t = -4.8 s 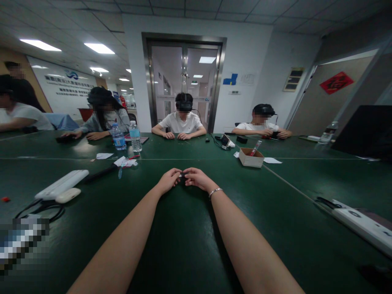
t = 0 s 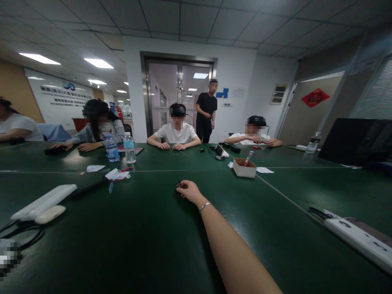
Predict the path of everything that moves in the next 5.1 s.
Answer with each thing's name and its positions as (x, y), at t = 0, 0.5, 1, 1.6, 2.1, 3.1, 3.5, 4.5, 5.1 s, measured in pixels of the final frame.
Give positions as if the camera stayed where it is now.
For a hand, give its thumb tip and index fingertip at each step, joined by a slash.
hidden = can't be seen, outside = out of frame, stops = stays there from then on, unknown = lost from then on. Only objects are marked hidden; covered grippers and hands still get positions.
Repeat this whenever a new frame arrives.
right hand: (177, 190)/(178, 188) (177, 190)/(178, 188) (181, 188)/(179, 186) (178, 191)/(178, 187) (180, 192)/(177, 187) (182, 188)/(180, 183) (183, 189)/(180, 182) (183, 182)/(182, 185) (181, 183)/(181, 185)

